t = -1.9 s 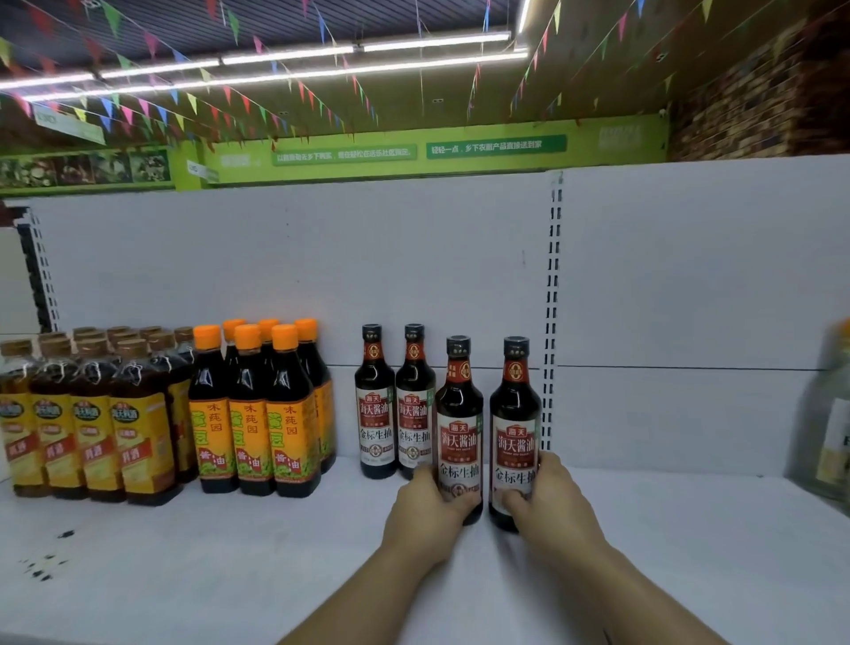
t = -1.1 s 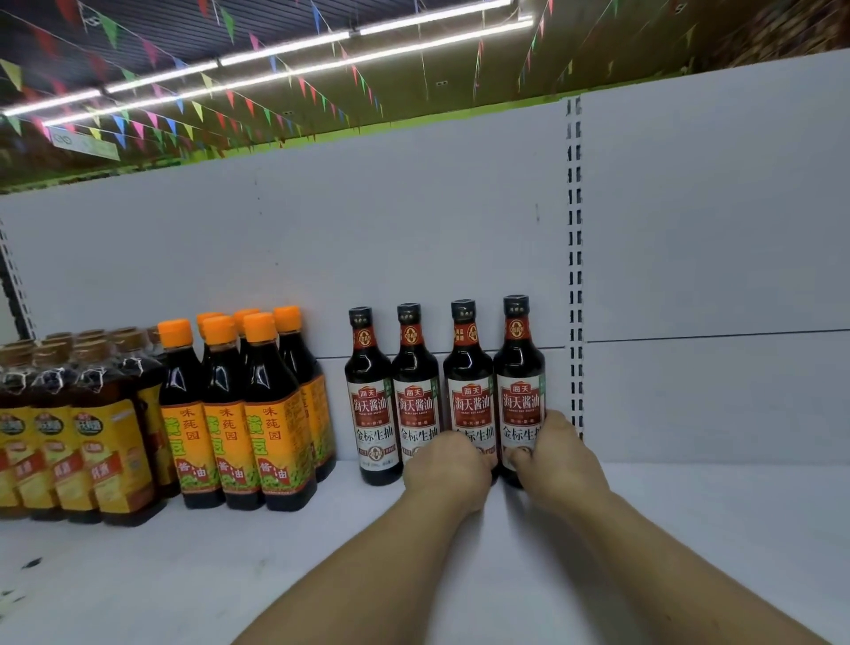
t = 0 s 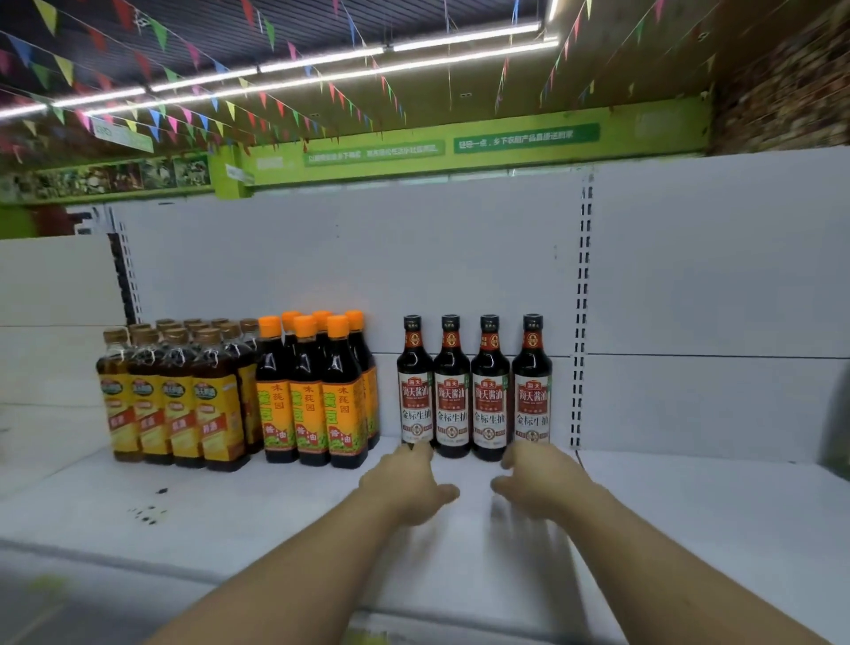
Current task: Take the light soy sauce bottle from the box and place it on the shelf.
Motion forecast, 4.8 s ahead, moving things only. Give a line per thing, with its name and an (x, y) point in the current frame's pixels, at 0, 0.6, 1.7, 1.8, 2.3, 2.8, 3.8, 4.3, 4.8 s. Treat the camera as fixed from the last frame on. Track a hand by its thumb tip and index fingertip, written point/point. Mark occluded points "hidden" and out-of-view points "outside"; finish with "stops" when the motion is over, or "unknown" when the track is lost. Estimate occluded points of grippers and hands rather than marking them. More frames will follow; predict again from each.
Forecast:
left hand: (457, 483)/(426, 448) (319, 512)/(313, 465) outside outside outside outside outside outside outside
right hand: (499, 476)/(508, 467) (368, 522)/(406, 490) outside outside outside outside outside outside outside

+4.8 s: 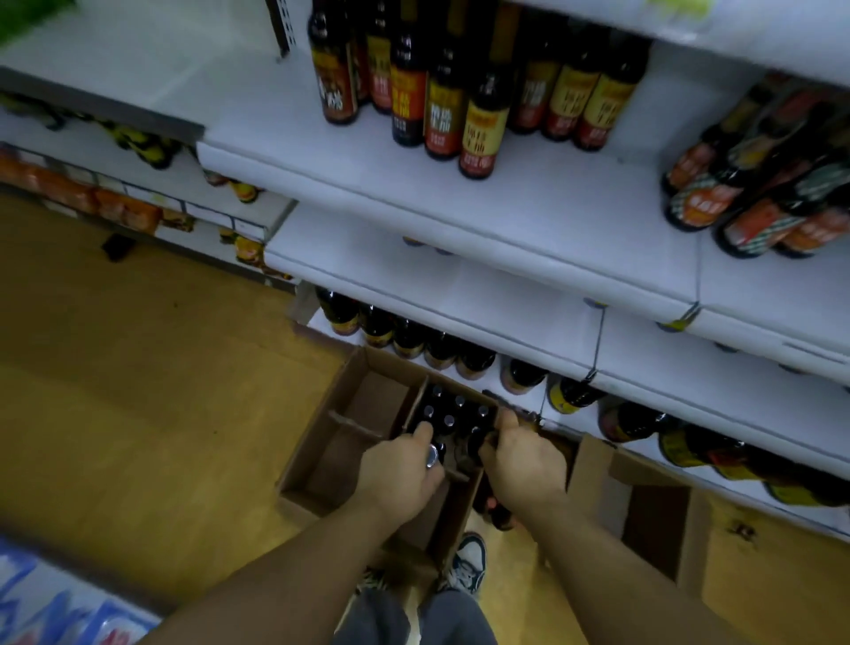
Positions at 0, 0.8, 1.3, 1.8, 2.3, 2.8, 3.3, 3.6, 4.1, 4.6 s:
light soy sauce bottle with red and white label: (429, 455) (458, 396) (595, 314) outside hidden outside outside outside outside outside
light soy sauce bottle with red and white label: (475, 446) (564, 401) (824, 298) outside hidden outside outside outside outside outside
left hand: (441, 457)/(429, 446) (505, 334)/(481, 311) (664, 211)/(613, 194) outside unknown
right hand: (487, 434)/(499, 417) (586, 312)/(629, 315) (837, 138)/outside unknown

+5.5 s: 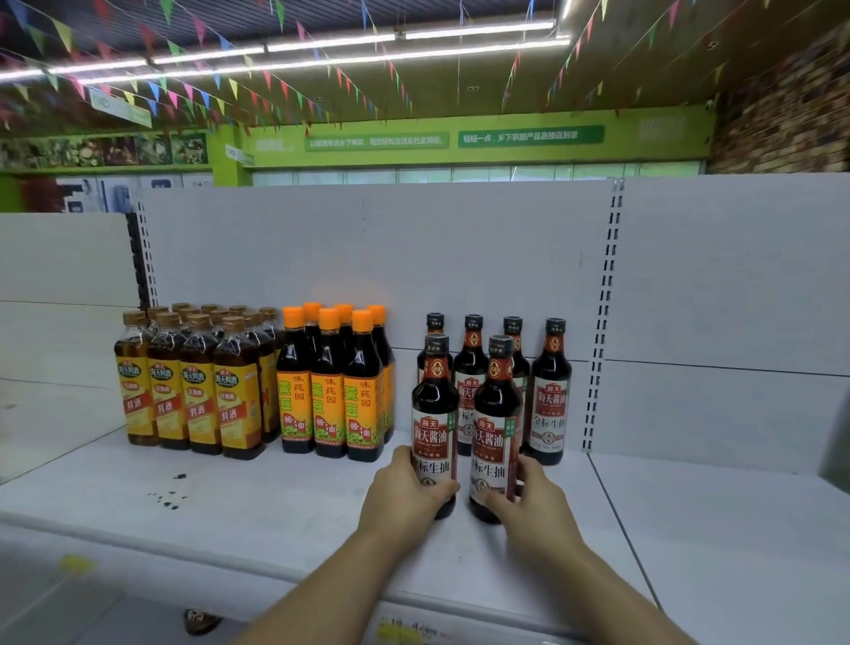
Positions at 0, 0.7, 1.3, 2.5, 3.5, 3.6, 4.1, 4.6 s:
light soy sauce bottle with red and white label: (434, 428) (433, 403) stops
light soy sauce bottle with red and white label: (495, 431) (476, 408) stops
left hand: (461, 485)/(429, 459) (449, 448)/(424, 429) (450, 443)/(427, 427) (376, 502)/(351, 469) outside outside outside outside
right hand: (478, 494)/(503, 461) (465, 461)/(478, 431) (467, 452)/(474, 429) (420, 507)/(440, 499) outside outside outside outside

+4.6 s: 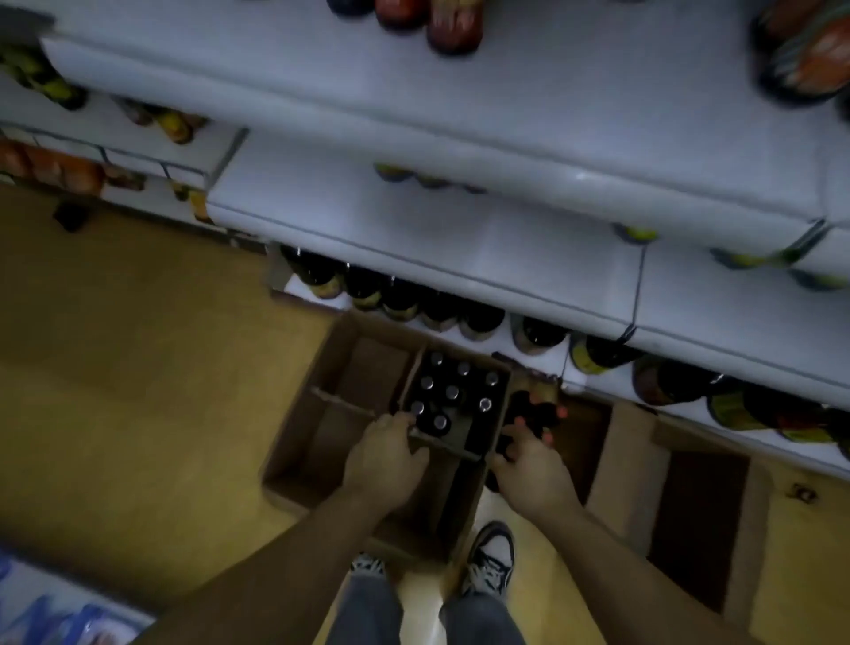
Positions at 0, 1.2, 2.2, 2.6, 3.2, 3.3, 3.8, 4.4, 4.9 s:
light soy sauce bottle with red and white label: (418, 408) (411, 411) (412, 417) (411, 415) (451, 452) (463, 502) (703, 620) hidden hidden
light soy sauce bottle with red and white label: (440, 422) (439, 421) (446, 424) (447, 425) (528, 489) (557, 540) hidden hidden hidden
left hand: (429, 446)/(418, 422) (418, 415)/(424, 397) (415, 421)/(418, 398) (421, 419)/(422, 389) (467, 456)/(450, 429) (484, 463)/(456, 443) unknown
right hand: (489, 453)/(500, 429) (439, 426)/(445, 412) (446, 424)/(459, 414) (458, 419)/(473, 407) (535, 457)/(566, 447) (563, 471)/(613, 471) unknown

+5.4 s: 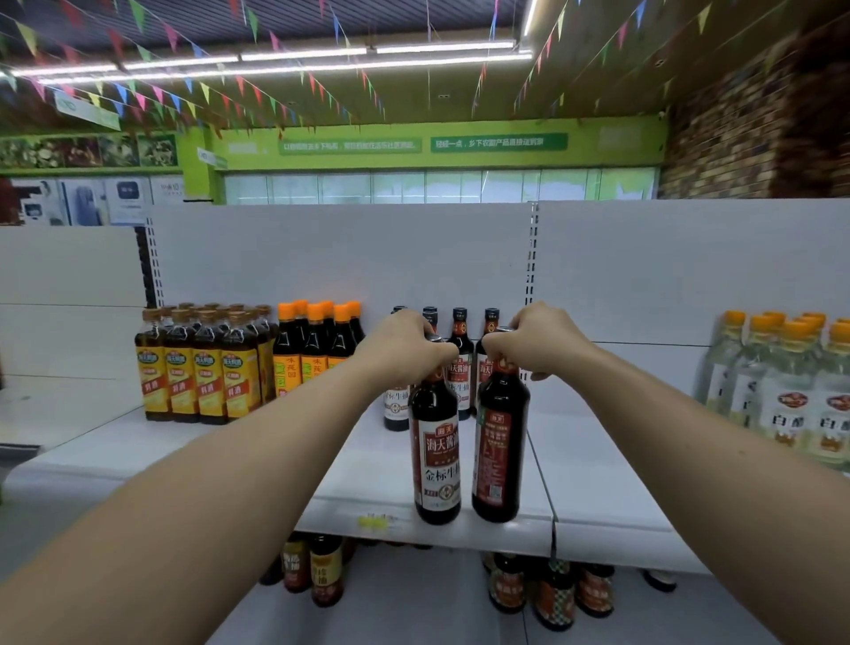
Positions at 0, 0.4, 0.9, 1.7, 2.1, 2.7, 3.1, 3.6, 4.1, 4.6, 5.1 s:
light soy sauce bottle with red and white label: (434, 436) (439, 416) (439, 412) (440, 407) (449, 399) (456, 382) stops
light soy sauce bottle with red and white label: (499, 432) (498, 419) (492, 416) (491, 409) (492, 400) (490, 383) stops
left hand: (449, 347)/(430, 360) (455, 340)/(438, 350) (460, 347)/(447, 337) (455, 456)/(429, 436) (464, 447)/(442, 428) (465, 425)/(452, 417) (466, 416)/(440, 412) (464, 423)/(450, 420) (448, 435)/(434, 429) (410, 454)/(403, 442) (269, 601)/(278, 583)
right hand: (490, 347)/(505, 357) (489, 345)/(503, 354) (487, 345)/(486, 340) (476, 447)/(503, 426) (477, 443)/(499, 420) (482, 424)/(501, 408) (486, 417)/(501, 405) (485, 413)/(497, 403) (491, 447)/(498, 435) (437, 453)/(449, 441) (336, 589)/(356, 588)

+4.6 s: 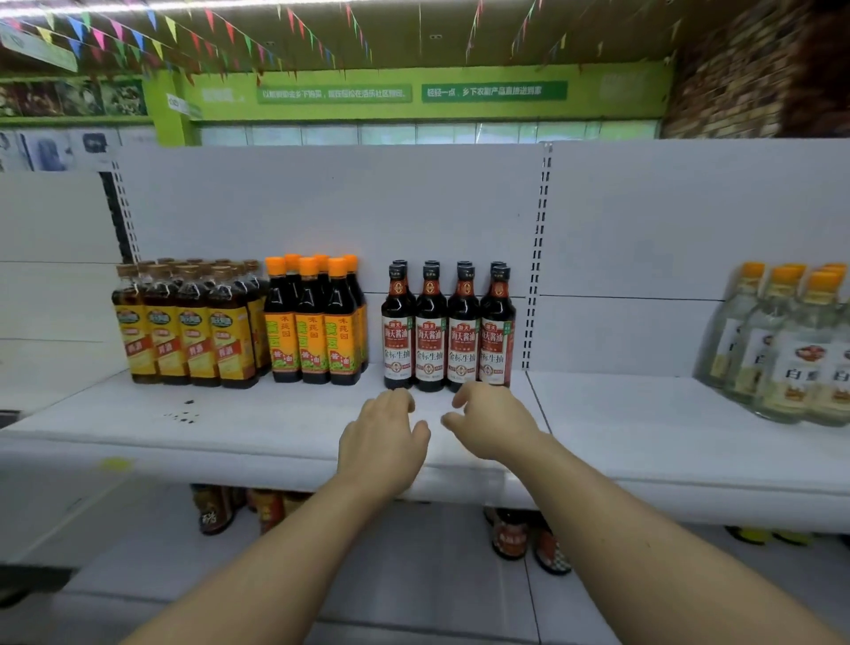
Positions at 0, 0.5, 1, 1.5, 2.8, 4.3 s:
left hand: (419, 413)/(411, 401) (278, 564)/(285, 545) outside outside outside outside
right hand: (448, 411)/(458, 399) (347, 551)/(368, 549) outside outside outside outside

